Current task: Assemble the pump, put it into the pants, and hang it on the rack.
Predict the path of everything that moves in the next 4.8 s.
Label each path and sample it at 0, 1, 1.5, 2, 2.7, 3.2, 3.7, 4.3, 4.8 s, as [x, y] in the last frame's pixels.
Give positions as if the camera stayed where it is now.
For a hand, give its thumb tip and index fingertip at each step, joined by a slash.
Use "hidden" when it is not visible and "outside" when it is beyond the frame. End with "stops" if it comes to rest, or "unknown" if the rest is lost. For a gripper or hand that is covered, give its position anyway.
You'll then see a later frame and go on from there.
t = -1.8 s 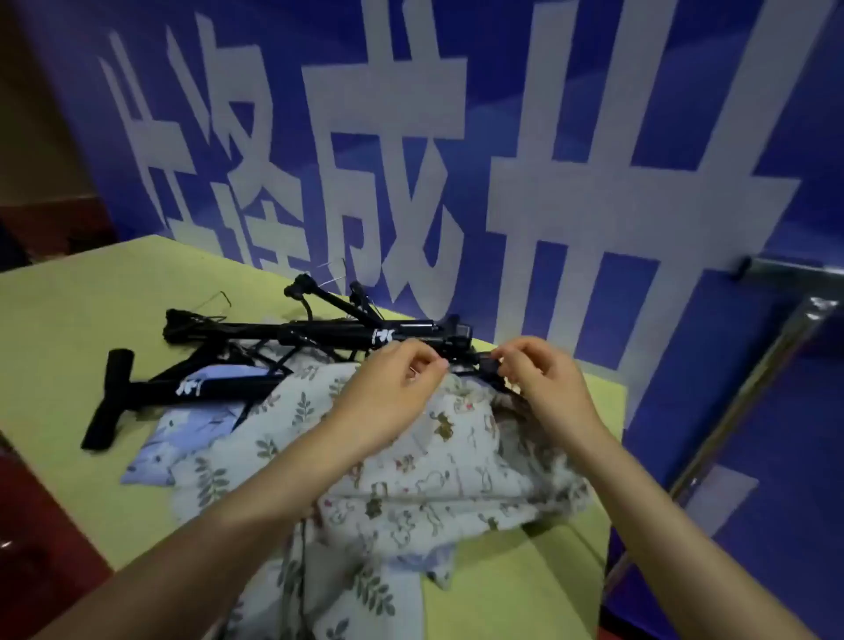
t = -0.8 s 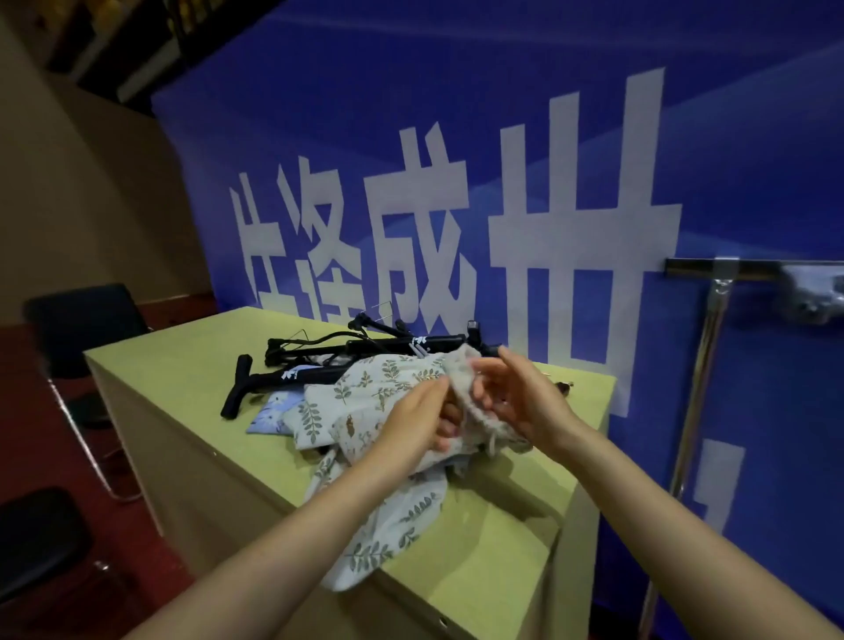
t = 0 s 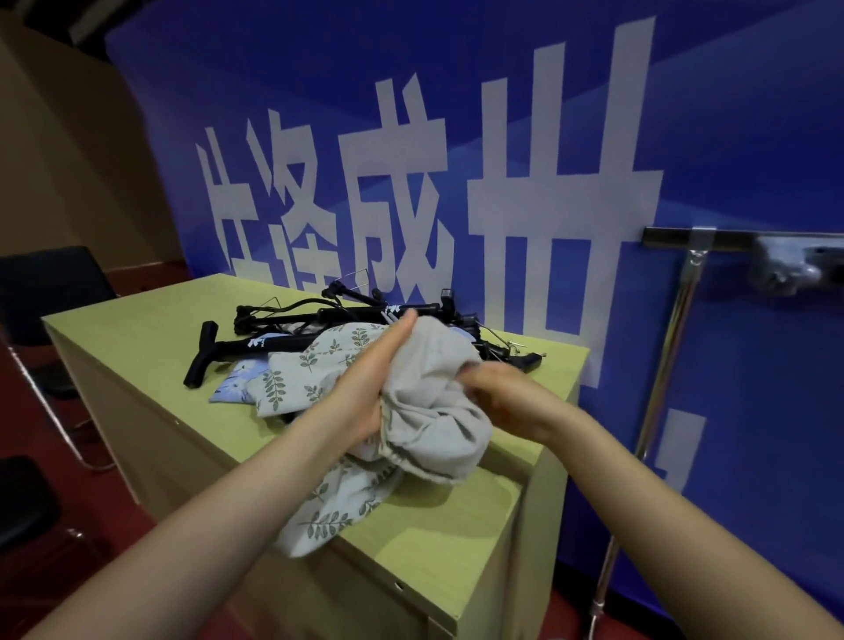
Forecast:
white animal-print drawstring bag (pants): [429, 402] [451, 400] [446, 402] [446, 404] [445, 400] [425, 396] [418, 412] [401, 329] [338, 276]
left hand: [425, 317]/[447, 346] [418, 331]/[423, 347] [394, 355]/[399, 358] [398, 359]/[411, 363] [397, 353]/[401, 359] [400, 343]/[421, 358] [372, 357]/[405, 368] [333, 249]/[352, 251] [332, 196]/[334, 196]
right hand: [449, 380]/[437, 387] [513, 369]/[507, 390] [546, 352]/[543, 340] [559, 358]/[560, 357] [490, 309]/[483, 317] [427, 378]/[434, 387] [447, 411]/[447, 389] [461, 275]/[455, 293] [409, 293]/[405, 303]

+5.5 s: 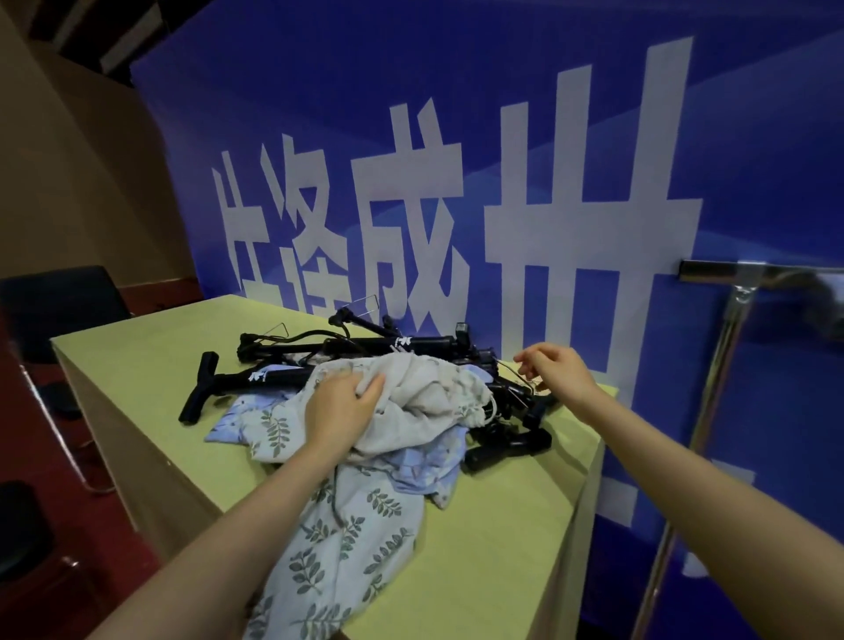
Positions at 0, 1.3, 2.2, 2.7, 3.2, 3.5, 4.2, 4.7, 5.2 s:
white animal-print drawstring bag (pants): [409, 402] [342, 392] [393, 448] stops
black hand pump with hose: [382, 346] [371, 296] [537, 95] [537, 271] [537, 342] [547, 356] [502, 353] [488, 390] [495, 395]
left hand: [376, 372]/[363, 403] [327, 378]/[324, 395] [392, 280]/[396, 285] [465, 140]/[468, 151] [481, 213]/[515, 234] [497, 246]/[528, 254] [367, 254]/[380, 267] [354, 300]/[357, 311] [396, 307]/[413, 334]
right hand: [531, 352]/[514, 361] [425, 307]/[446, 305] [558, 194]/[552, 211] [604, 374]/[612, 398] [581, 427]/[585, 464] [580, 418]/[574, 456] [559, 381]/[571, 378] [547, 409]/[546, 416] [530, 404]/[525, 412]

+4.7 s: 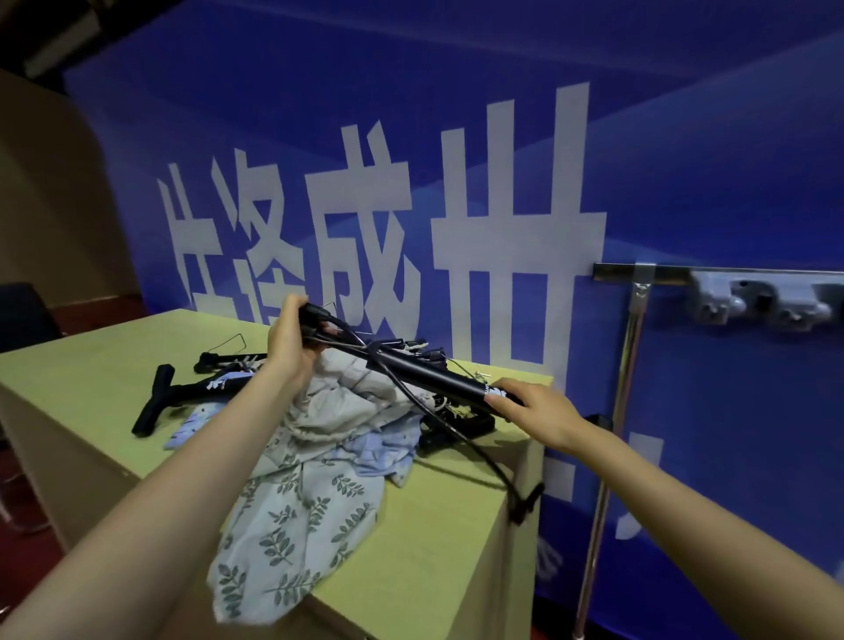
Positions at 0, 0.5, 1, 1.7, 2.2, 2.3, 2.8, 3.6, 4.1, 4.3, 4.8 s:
black hand pump with hose: [435, 377] [441, 381] [453, 389] [459, 367] [486, 379] [472, 380] [473, 425] [464, 414] [463, 420] [465, 425] [469, 436]
left hand: [313, 303]/[316, 312] [352, 308]/[368, 331] [355, 349]/[357, 376] [436, 359]/[436, 395] [464, 376]/[469, 393] [457, 382]/[462, 408] [450, 440]/[429, 438] [458, 439]/[448, 449] [458, 440]/[435, 460] [462, 445]/[440, 462] [466, 454]/[442, 467]
right hand: [486, 391]/[486, 398] [471, 387]/[468, 396] [483, 391]/[479, 372] [531, 351]/[528, 352] [528, 396]/[507, 408] [554, 400]/[551, 400] [563, 338]/[560, 344] [545, 338]/[542, 348] [543, 348]/[538, 365] [547, 356]/[542, 373] [552, 368]/[549, 394]

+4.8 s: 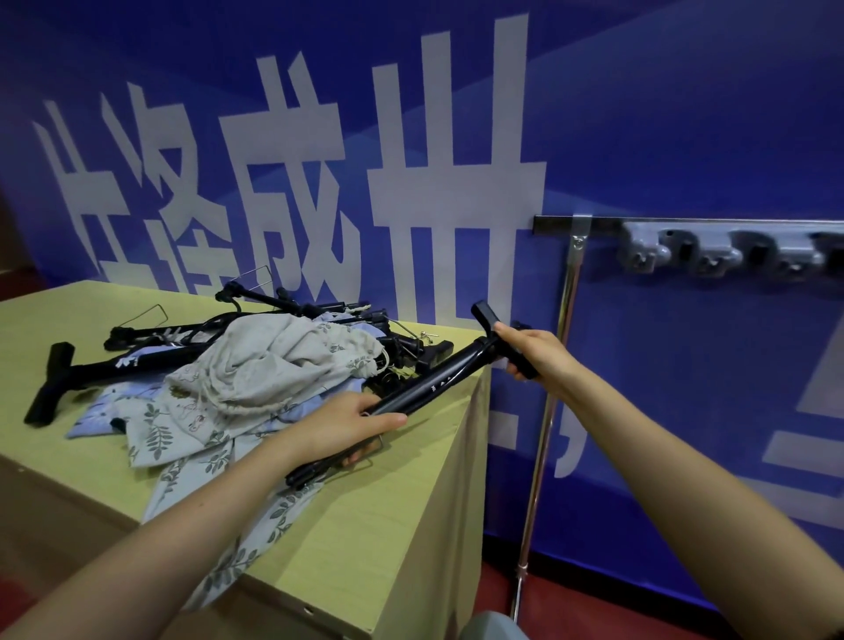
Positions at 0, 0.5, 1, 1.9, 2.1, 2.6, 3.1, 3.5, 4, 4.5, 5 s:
white animal-print drawstring bag (pants): [270, 368] [270, 368] [270, 368] [264, 386] [254, 383] [260, 363] [247, 338] [304, 331] [315, 353] [288, 381] [268, 397]
black hand pump with hose: [411, 396] [426, 410] [417, 399] [407, 348] [388, 353] [363, 343] [367, 274] [368, 224] [361, 242] [302, 261] [267, 269]
left hand: [408, 415]/[385, 430] [416, 431]/[402, 433] [393, 390]/[392, 399] [252, 353]/[236, 379] [231, 353]/[226, 369] [258, 310]/[265, 322] [337, 226]/[341, 251] [318, 145]/[341, 164] [277, 93]/[352, 170] [261, 160]/[292, 192] [206, 167]/[249, 195]
right hand: [493, 323]/[491, 349] [507, 364]/[505, 378] [507, 354]/[490, 375] [508, 333]/[483, 346] [488, 336]/[466, 348] [444, 325]/[429, 340] [398, 255]/[400, 264] [372, 114]/[371, 120] [351, 121]/[357, 154] [326, 136]/[310, 160] [308, 307]/[314, 327]

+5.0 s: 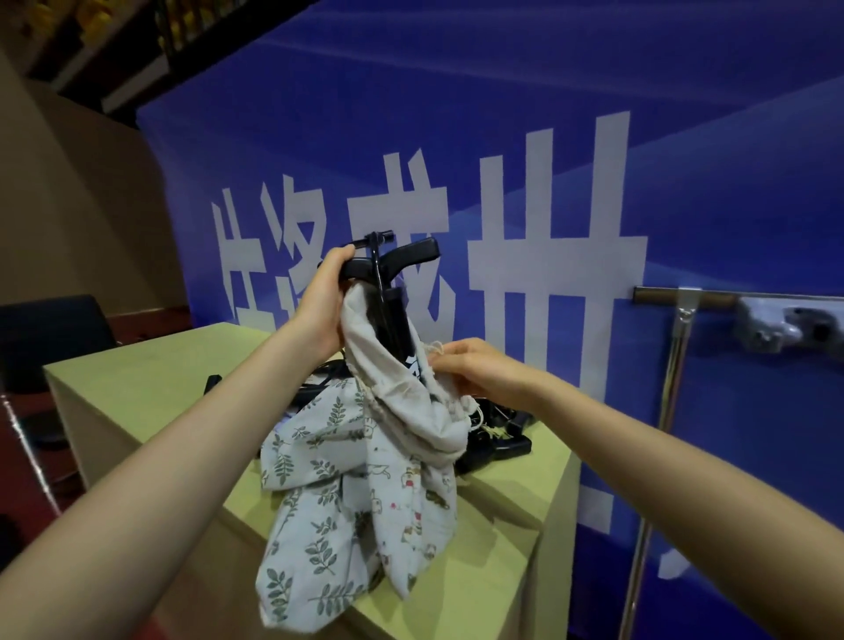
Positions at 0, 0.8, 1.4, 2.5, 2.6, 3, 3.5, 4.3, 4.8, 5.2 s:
white animal-print drawstring bag (pants): [411, 442] [430, 425] [445, 413] [454, 436] [454, 437] [451, 442] [446, 448] [463, 431] [462, 425] [449, 416]
black hand pump with hose: [396, 330] [425, 328] [439, 324] [467, 307] [467, 308] [466, 302] [468, 298] [480, 300] [475, 281] [456, 277]
left hand: [361, 250]/[389, 272] [397, 237]/[398, 265] [410, 240]/[418, 267] [422, 216]/[455, 266] [415, 217]/[453, 263] [405, 329]/[399, 369] [387, 298]/[389, 313] [415, 245]/[443, 227] [418, 232]/[454, 223] [395, 219]/[427, 206]
right hand: [422, 363]/[425, 381] [492, 252]/[508, 252] [484, 231]/[463, 224] [445, 252]/[489, 267] [442, 254]/[483, 267] [446, 251]/[492, 268] [450, 252]/[487, 274] [477, 242]/[473, 265] [477, 227]/[479, 213] [459, 212]/[442, 213]

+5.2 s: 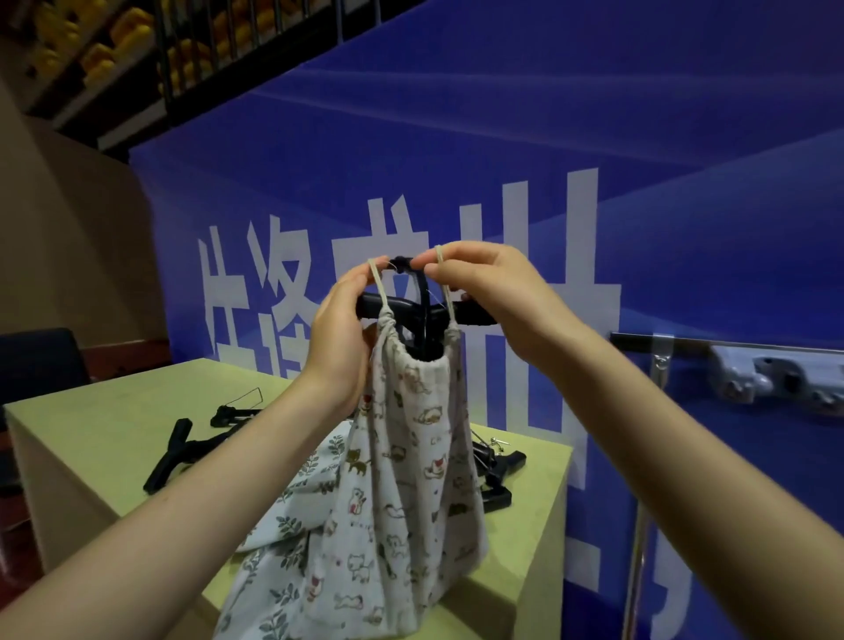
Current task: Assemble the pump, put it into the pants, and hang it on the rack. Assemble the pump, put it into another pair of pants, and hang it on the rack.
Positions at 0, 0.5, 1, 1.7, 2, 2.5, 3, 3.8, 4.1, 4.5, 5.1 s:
white animal-print drawstring bag (pants): [411, 482] [423, 487] [419, 489] [509, 511] [583, 556] [696, 541] [698, 570] [716, 552] [729, 572] [742, 557] [742, 557]
black hand pump with hose: [425, 330] [428, 331] [430, 325] [458, 342] [557, 415] [664, 452] [697, 436] [717, 456] [724, 460] [736, 460] [736, 460]
left hand: [364, 272]/[397, 260] [373, 276]/[401, 253] [376, 290]/[403, 265] [436, 320]/[448, 323] [531, 382]/[551, 398] [665, 425]/[675, 427] [702, 402]/[716, 414] [727, 410]/[735, 424] [666, 411]/[691, 433] [482, 396]/[496, 409] [375, 454]/[380, 462]
right hand: [427, 267]/[410, 267] [383, 273]/[387, 298] [409, 280]/[412, 291] [479, 256]/[486, 265] [538, 352]/[542, 365] [674, 387]/[697, 405] [730, 375]/[736, 386] [755, 400]/[740, 382] [777, 392]/[762, 379] [539, 436]/[523, 443] [446, 443]/[457, 430]

